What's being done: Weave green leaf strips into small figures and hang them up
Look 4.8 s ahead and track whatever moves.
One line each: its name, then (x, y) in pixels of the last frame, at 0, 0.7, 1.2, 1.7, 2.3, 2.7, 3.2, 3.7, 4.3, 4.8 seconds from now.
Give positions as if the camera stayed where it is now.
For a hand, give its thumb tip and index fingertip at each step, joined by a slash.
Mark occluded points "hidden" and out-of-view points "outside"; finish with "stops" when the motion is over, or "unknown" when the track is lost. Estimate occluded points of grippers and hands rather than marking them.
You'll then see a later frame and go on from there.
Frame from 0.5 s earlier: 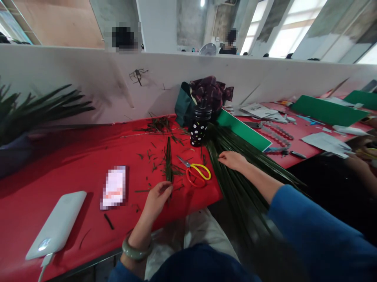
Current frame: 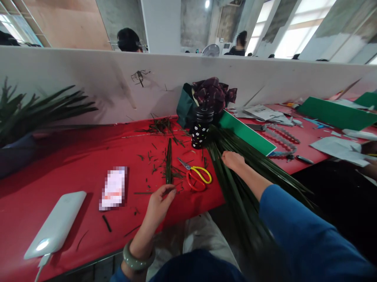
bunch of long green leaves: hidden hidden hidden hidden hidden hidden (237, 158) (223, 162) (198, 198) (198, 203)
left hand: (174, 192)/(175, 188) (177, 194)/(178, 191) (176, 193)/(178, 190) (185, 194)/(187, 191) (202, 195)/(203, 193) (204, 195)/(204, 194) (201, 196)/(203, 194) (192, 182)/(193, 176) (169, 182)/(170, 184) (171, 181)/(171, 184)
right hand: (222, 158)/(222, 158) (213, 157)/(217, 158) (225, 157)/(225, 161) (221, 159)/(219, 159) (234, 147)/(233, 148) (239, 148)/(243, 149) (242, 141)/(243, 143) (217, 157)/(218, 164) (186, 181)/(185, 181) (207, 186)/(206, 186)

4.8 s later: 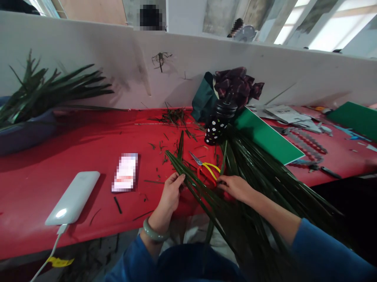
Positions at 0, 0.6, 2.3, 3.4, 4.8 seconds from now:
bunch of long green leaves: (212, 202) (213, 208) (208, 215) (201, 203) (266, 165)
single long green leaf: hidden (235, 116) (191, 198) (173, 176) (178, 186)
left hand: (185, 175)/(184, 178) (189, 178)/(188, 168) (180, 172)/(187, 173) stops
right hand: (220, 185)/(218, 184) (220, 144)/(220, 137) (192, 192)/(190, 196) (201, 171)/(197, 175) (257, 136)/(260, 131)

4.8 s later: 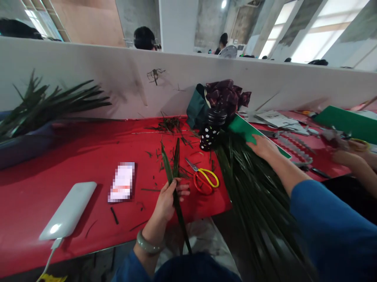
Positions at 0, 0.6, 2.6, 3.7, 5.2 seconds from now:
red and yellow scissors: (201, 175) (201, 175) (211, 209) hidden (241, 203)
single long green leaf: (174, 192) (162, 193) (163, 171) (219, 181) (183, 204)
left hand: (176, 181)/(179, 180) (157, 175)/(161, 176) (149, 155)/(147, 155) (208, 195)/(210, 196) (183, 192)/(184, 188)
right hand: (246, 141)/(249, 136) (172, 214)/(172, 213) (200, 214)/(201, 197) unknown

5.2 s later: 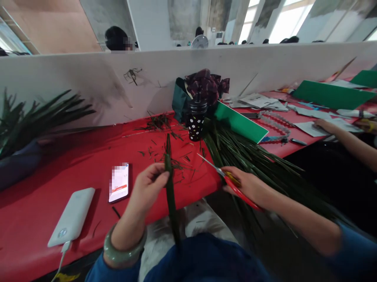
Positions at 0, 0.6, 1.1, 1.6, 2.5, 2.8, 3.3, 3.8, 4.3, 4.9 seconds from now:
red and yellow scissors: (229, 179) (194, 159) (201, 161) stops
single long green leaf: (170, 184) (137, 145) (155, 143) (148, 138) (151, 142) (150, 141) (148, 153) (145, 149) (154, 144) (150, 142)
left hand: (168, 174)/(169, 171) (109, 167)/(106, 167) (149, 175)/(149, 172) (156, 154)/(157, 156) (157, 156)/(158, 158) (157, 157)/(158, 158) (152, 157)/(152, 156) (155, 158)/(156, 158) (163, 157)/(164, 157) (162, 156)/(163, 155)
right hand: (225, 188)/(221, 172) (183, 167)/(181, 166) (153, 161)/(156, 165) (159, 154)/(160, 156) (159, 156)/(160, 158) (160, 156)/(161, 158) (166, 153)/(168, 153) (169, 156)/(168, 151) (165, 148)/(166, 147) (165, 147)/(163, 149)

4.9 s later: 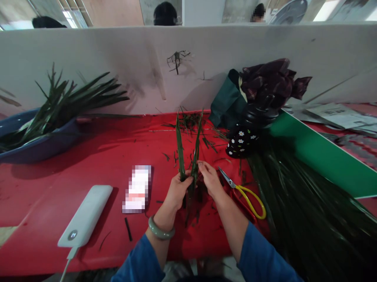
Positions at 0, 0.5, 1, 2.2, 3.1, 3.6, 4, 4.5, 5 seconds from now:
single long green leaf: (181, 153) (178, 155) (177, 156) (198, 153) (227, 140) (226, 137) (239, 137) (260, 164) (255, 171)
left hand: (194, 178)/(195, 175) (192, 176)/(193, 174) (192, 175)/(191, 174) (195, 178)/(197, 183) (189, 176)/(191, 177) (189, 178)/(192, 179) (188, 176)/(189, 178) (185, 175)/(186, 178) (185, 174)/(187, 177)
right hand: (199, 164)/(196, 164) (193, 170)/(192, 164) (193, 170)/(193, 171) (196, 170)/(198, 175) (197, 169)/(197, 169) (195, 171)/(195, 167) (196, 171)/(195, 168) (193, 174)/(190, 174) (193, 173)/(191, 173)

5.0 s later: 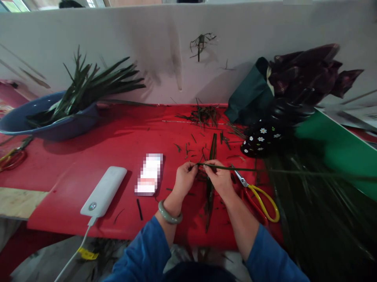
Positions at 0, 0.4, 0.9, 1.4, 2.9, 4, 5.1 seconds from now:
single long green leaf: (277, 172) (268, 162) (261, 161) (266, 148) (223, 135) (227, 134) (260, 144)
left hand: (198, 167)/(199, 169) (201, 169)/(201, 172) (199, 170)/(201, 172) (200, 168)/(202, 171) (207, 176)/(210, 176) (206, 175)/(209, 174) (198, 193)/(198, 195)
right hand: (206, 166)/(204, 165) (206, 165)/(205, 164) (204, 168)/(202, 167) (207, 165)/(206, 163) (211, 164)/(213, 170) (210, 163)/(213, 170) (232, 167)/(232, 167)

